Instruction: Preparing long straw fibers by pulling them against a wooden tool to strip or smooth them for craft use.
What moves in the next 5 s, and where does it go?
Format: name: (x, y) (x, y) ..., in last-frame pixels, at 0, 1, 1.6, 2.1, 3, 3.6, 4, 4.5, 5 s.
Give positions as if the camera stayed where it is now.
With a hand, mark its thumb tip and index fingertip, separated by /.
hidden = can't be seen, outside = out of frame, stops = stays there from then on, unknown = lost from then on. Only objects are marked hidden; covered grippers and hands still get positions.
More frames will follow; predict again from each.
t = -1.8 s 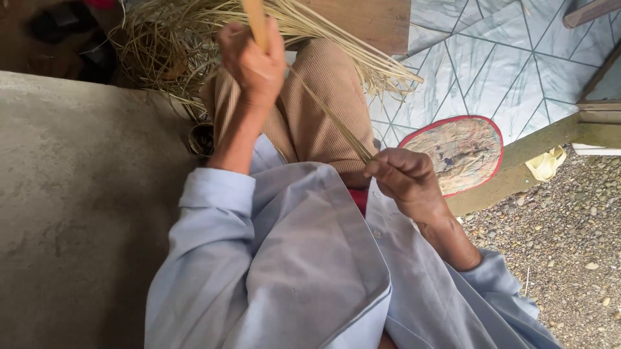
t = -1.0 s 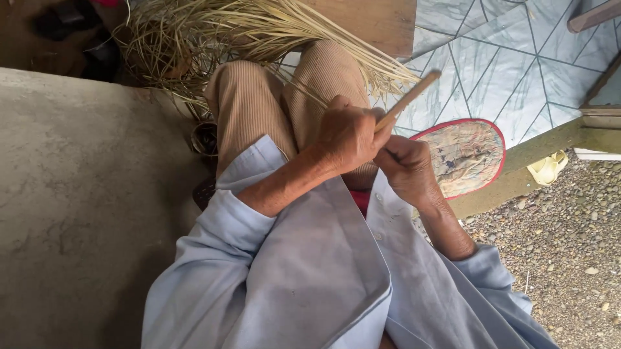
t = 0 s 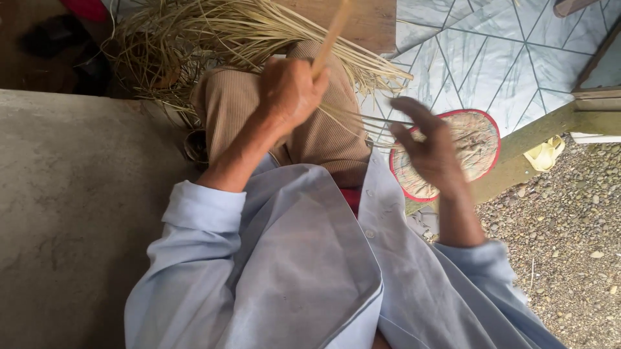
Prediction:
flat wooden scraping tool: (325, 48) (313, 39) (301, 85) (258, 39) (370, 92) (384, 95) (362, 68) (235, 20) (351, 155)
small bunch of straw fibers: (340, 114) (327, 115) (350, 122) (318, 118) (309, 89) (303, 83) (347, 128) (315, 107) (302, 92)
left hand: (330, 68)/(313, 93) (310, 55)/(299, 72) (328, 90)/(321, 81) (273, 41)/(267, 60) (372, 121)/(360, 126) (380, 120)/(360, 127) (358, 98)/(339, 106) (248, 24)/(244, 44) (375, 127)/(373, 121)
right hand: (392, 127)/(391, 105) (353, 143)/(353, 158) (368, 138)/(365, 154) (358, 157)/(352, 172) (357, 136)/(358, 146) (359, 135)/(362, 147) (351, 134)/(352, 148) (381, 155)/(379, 167) (371, 134)/(380, 144)

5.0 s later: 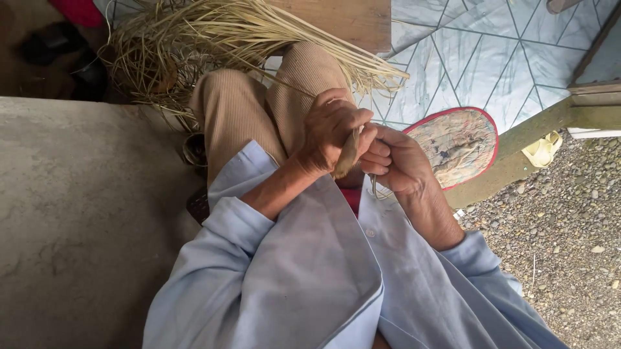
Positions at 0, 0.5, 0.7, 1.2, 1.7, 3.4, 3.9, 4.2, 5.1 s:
flat wooden scraping tool: (348, 152) (236, 24) (204, 20) (383, 100) (260, 29) (351, 66) (312, 34) (240, 11) (259, 32)
small bunch of straw fibers: (299, 90) (319, 113) (299, 109) (368, 148) (323, 123) (273, 102) (326, 110) (314, 113) (325, 115)
left hand: (372, 123)/(370, 118) (251, 18)/(246, 44) (214, 6)/(213, 35) (374, 125)/(354, 128) (269, 38)/(258, 50) (343, 87)/(327, 105) (316, 46)/(304, 61) (235, 16)/(245, 25) (281, 37)/(281, 60)
right hand: (368, 131)/(378, 141) (363, 158)/(362, 173) (362, 162)/(364, 177) (358, 143)/(361, 155) (382, 169)/(380, 183) (334, 121)/(346, 136) (345, 137)/(349, 150) (366, 150)/(366, 165) (348, 147)/(349, 159)

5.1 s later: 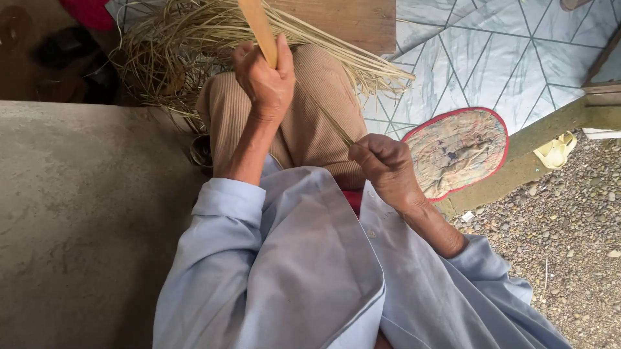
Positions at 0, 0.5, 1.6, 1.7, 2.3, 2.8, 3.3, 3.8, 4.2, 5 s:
flat wooden scraping tool: (262, 34) (348, 75) (327, 125) (302, 83) (310, 87) (100, 65) (261, 101) (226, 98) (128, 57) (313, 129)
small bunch of straw fibers: (328, 116) (340, 131) (351, 133) (338, 125) (368, 96) (246, 73) (310, 116) (278, 84) (259, 86) (308, 59)
left hand: (284, 38)/(284, 62) (355, 94)/(322, 116) (348, 112)/(337, 117) (324, 84)/(309, 93) (337, 103)/(337, 108) (63, 19)/(81, 16) (286, 93)/(295, 98) (251, 89)/(255, 92) (152, 39)/(172, 48) (345, 112)/(340, 101)
right hand: (351, 148)/(353, 160) (348, 138)/(354, 147) (350, 132)/(353, 138) (346, 137)/(343, 144) (382, 114)/(375, 121) (388, 131)/(390, 140) (330, 128)/(326, 131) (342, 116)/(340, 120) (350, 125)/(356, 137) (364, 122)/(363, 128)

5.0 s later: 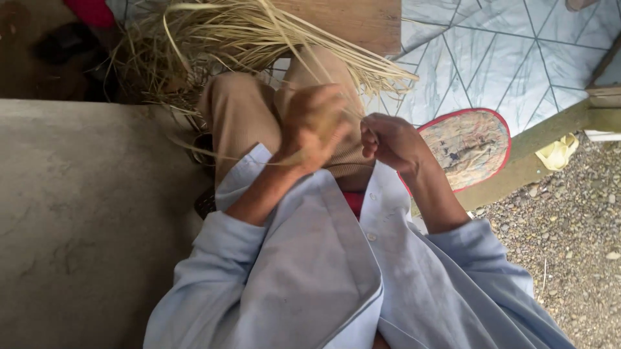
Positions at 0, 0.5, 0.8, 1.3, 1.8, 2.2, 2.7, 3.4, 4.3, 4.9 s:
flat wooden scraping tool: (315, 131) (314, 94) (298, 129) (351, 141) (240, 12) (280, 14) (387, 72) (230, 24) (345, 112) outside
small bunch of straw fibers: (310, 60) (351, 110) (372, 44) (286, 89) (332, 116) (356, 112) (371, 136) (407, 116) (290, 77) (330, 130)
left hand: (348, 114)/(342, 103) (329, 95)/(330, 87) (311, 103)/(307, 130) (375, 118)/(364, 125) (265, 18)/(258, 39) (300, 33)/(285, 53) (393, 91)/(370, 108) (242, 28)/(241, 48) (367, 108)/(360, 107) outside/(198, 22)
right hand: (365, 123)/(365, 129) (379, 124)/(372, 134) (396, 99)/(381, 105) (364, 126)/(360, 140) (378, 162)/(380, 180) (397, 150)/(387, 155) (375, 151)/(380, 170) (599, 216)/(612, 207) (364, 122)/(364, 134) (392, 182)/(390, 197)

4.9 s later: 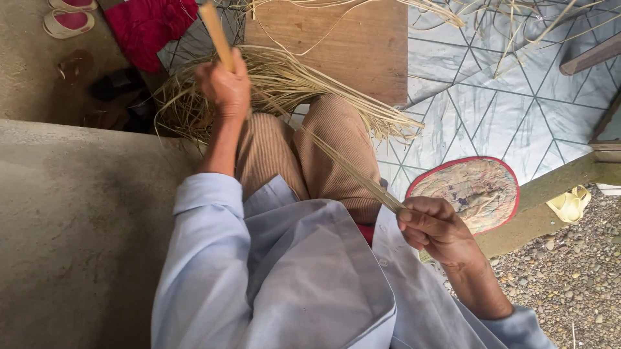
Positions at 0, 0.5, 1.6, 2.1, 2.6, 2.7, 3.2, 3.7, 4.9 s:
flat wooden scraping tool: (220, 44) (380, 147) (242, 71) (276, 129) (279, 128) (279, 128) (284, 130) (290, 129) (287, 136)
small bunch of straw fibers: (344, 165) (321, 125) (355, 83) (359, 71) (341, 16) (338, 8) (355, 42) (361, 20) (344, 22)
left hand: (245, 51)/(239, 72) (382, 164)/(368, 166) (261, 71)/(271, 85) (280, 123)/(295, 130) (287, 124)/(299, 134) (289, 124)/(300, 135) (293, 125)/(304, 135) (299, 125)/(310, 135) (296, 134)/(308, 141)
right hand: (400, 213)/(398, 227) (372, 177)/(376, 189) (406, 134)/(400, 138) (412, 59)/(407, 61) unknown

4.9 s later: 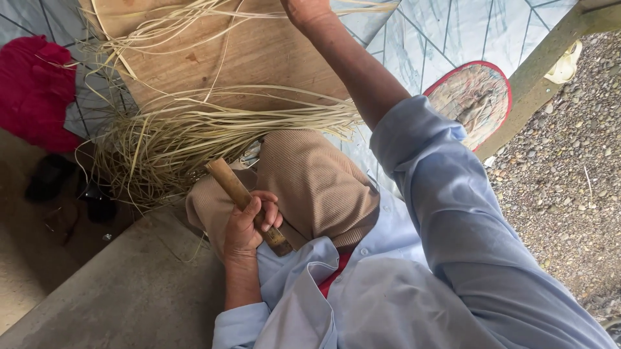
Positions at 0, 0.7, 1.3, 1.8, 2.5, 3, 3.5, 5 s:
flat wooden scraping tool: (248, 207) (246, 205) (244, 206) (243, 200) (227, 211) (155, 262) outside (224, 291)
thin long straw fibers: hidden hidden hidden (284, 9) (263, 149) (349, 112) (385, 80) (366, 110)
single flat straw strip: hidden hidden hidden hidden (283, 194) (238, 204) (84, 310) (215, 267)
left hand: (258, 198)/(274, 197) (256, 198)/(272, 196) (256, 198)/(271, 195) (258, 196)/(271, 192) (258, 189)/(256, 201) (171, 236)/(188, 232) outside (241, 287)/(241, 288)

